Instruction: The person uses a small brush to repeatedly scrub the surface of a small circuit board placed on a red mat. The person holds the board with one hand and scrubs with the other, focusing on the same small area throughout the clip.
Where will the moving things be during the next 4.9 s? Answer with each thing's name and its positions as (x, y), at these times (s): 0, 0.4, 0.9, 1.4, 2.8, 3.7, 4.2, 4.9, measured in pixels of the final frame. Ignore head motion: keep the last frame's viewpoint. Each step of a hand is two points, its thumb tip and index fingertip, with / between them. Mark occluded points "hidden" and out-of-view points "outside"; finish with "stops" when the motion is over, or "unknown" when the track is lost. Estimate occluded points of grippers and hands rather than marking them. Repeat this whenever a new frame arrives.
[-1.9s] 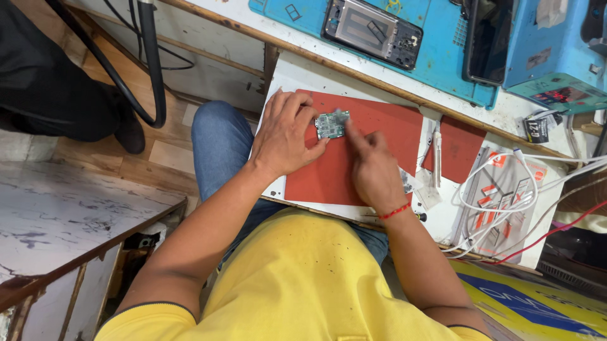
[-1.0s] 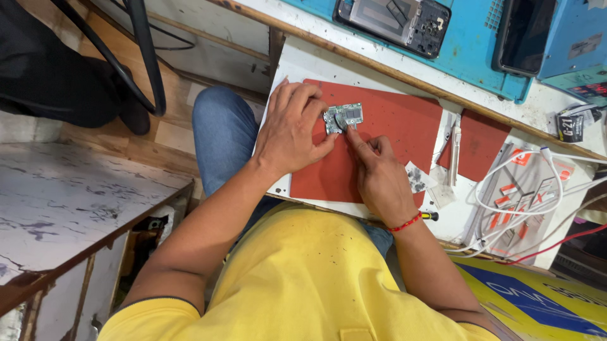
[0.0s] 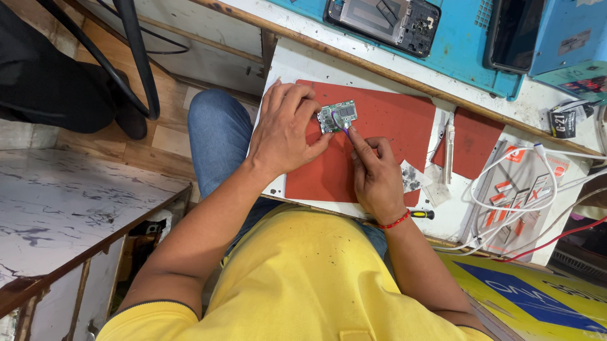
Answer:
small cleaning brush: (341, 123) (339, 119) (341, 124) (353, 103) (345, 120) (338, 127) (333, 136) (341, 108)
right hand: (354, 155)/(349, 128) (354, 152)/(343, 124) (361, 156)/(347, 127) (365, 144)/(357, 116) (368, 153)/(350, 123) (363, 159)/(343, 126) (355, 163)/(336, 130) (366, 150)/(348, 117)

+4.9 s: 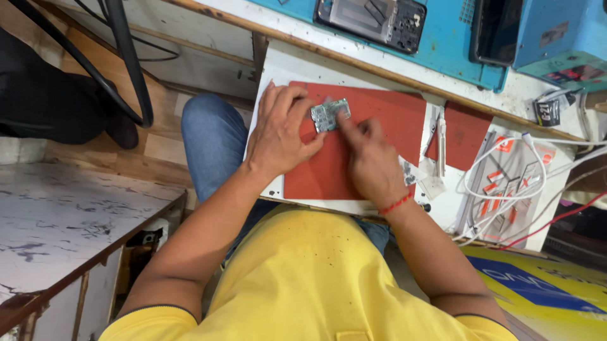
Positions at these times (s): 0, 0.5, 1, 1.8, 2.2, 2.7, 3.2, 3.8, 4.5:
small cleaning brush: (334, 109) (331, 116) (324, 123) (329, 117) (328, 125) (325, 121) (331, 128) (345, 116) (341, 126)
left hand: (321, 137)/(312, 105) (321, 138)/(307, 111) (320, 138)/(307, 114) (321, 134)/(311, 92) (320, 133)/(312, 102) (320, 135)/(308, 94) (320, 137)/(309, 111) (324, 139)/(311, 114) (326, 138)/(314, 113)
right hand: (361, 148)/(341, 117) (357, 149)/(337, 119) (355, 155)/(329, 126) (349, 146)/(331, 118) (357, 159)/(335, 130) (351, 154)/(328, 123) (360, 166)/(341, 136) (368, 154)/(353, 124) (364, 151)/(345, 114)

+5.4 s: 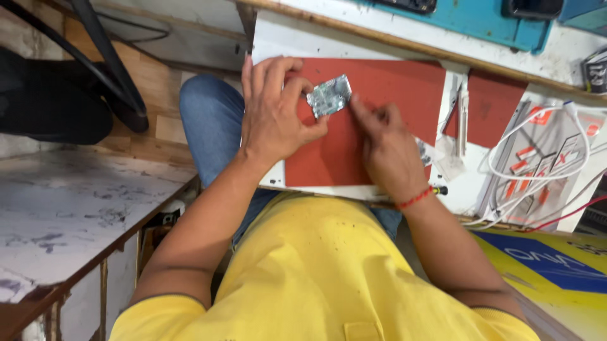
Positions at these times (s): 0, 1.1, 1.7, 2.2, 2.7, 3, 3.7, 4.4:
small cleaning brush: (345, 92) (329, 100) (343, 69) (347, 63) (340, 71) (340, 70) (321, 101) (332, 72)
left hand: (321, 115)/(304, 91) (320, 113)/(303, 84) (321, 117)/(306, 82) (322, 113)/(307, 81) (320, 111)/(306, 80) (318, 113)/(305, 81) (315, 112)/(298, 76) (312, 108)/(299, 76)
right hand: (369, 129)/(351, 95) (361, 129)/(336, 100) (365, 111)/(349, 79) (369, 105)/(353, 72) (369, 113)/(348, 80) (366, 113)/(349, 80) (356, 129)/(329, 101) (357, 110)/(339, 79)

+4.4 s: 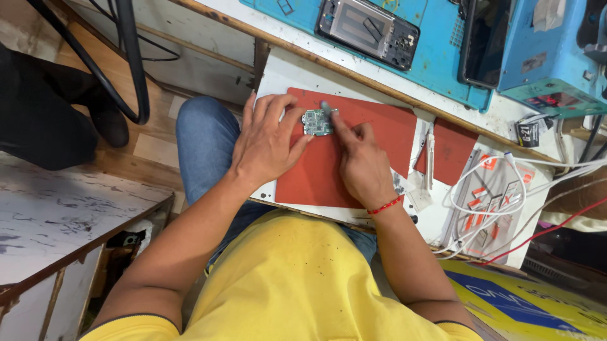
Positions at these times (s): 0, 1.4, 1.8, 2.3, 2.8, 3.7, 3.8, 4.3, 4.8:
small cleaning brush: (328, 110) (322, 122) (333, 120) (330, 131) (312, 133) (327, 113) (326, 119) (316, 115) (327, 106)
right hand: (346, 146)/(334, 117) (346, 153)/(329, 125) (352, 157)/(337, 128) (349, 160)/(333, 130) (347, 167)/(320, 133) (348, 152)/(332, 122) (348, 156)/(331, 124) (342, 158)/(324, 126) (346, 148)/(334, 116)

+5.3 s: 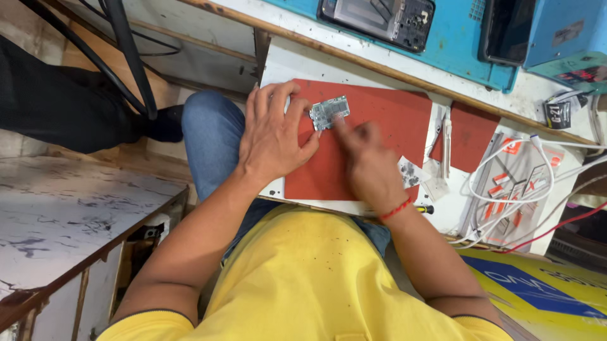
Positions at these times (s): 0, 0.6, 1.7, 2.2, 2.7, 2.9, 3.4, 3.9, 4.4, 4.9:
small cleaning brush: (331, 116) (327, 127) (333, 102) (342, 100) (341, 103) (336, 106) (340, 107) (339, 105) (336, 99) (341, 96)
right hand: (356, 153)/(336, 119) (360, 157)/(335, 126) (357, 143)/(340, 112) (359, 138)/(347, 111) (368, 149)/(350, 115) (358, 147)/(343, 116) (361, 142)/(347, 112) (362, 143)/(346, 115) (357, 137)/(343, 108) (362, 135)/(348, 105)

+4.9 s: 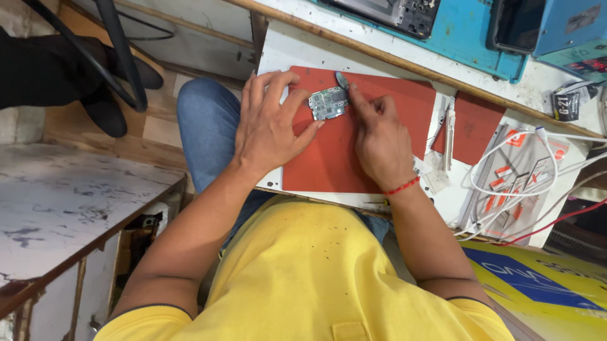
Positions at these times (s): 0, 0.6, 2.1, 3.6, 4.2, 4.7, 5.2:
small green circuit board: (329, 103) (339, 93) (346, 120) (342, 123) (340, 121) (339, 123) (340, 116)
small cleaning brush: (344, 83) (336, 98) (340, 121) (331, 131) (348, 116) (354, 113) (350, 117)
left hand: (320, 126)/(309, 96) (320, 117)/(311, 85) (329, 141)/(323, 111) (325, 142)/(318, 114) stops
right hand: (365, 125)/(351, 94) (365, 133)/(344, 102) (364, 154)/(348, 121) (362, 165)/(338, 133) (373, 153)/(355, 119) (372, 151)/(359, 117) (377, 162)/(360, 125)

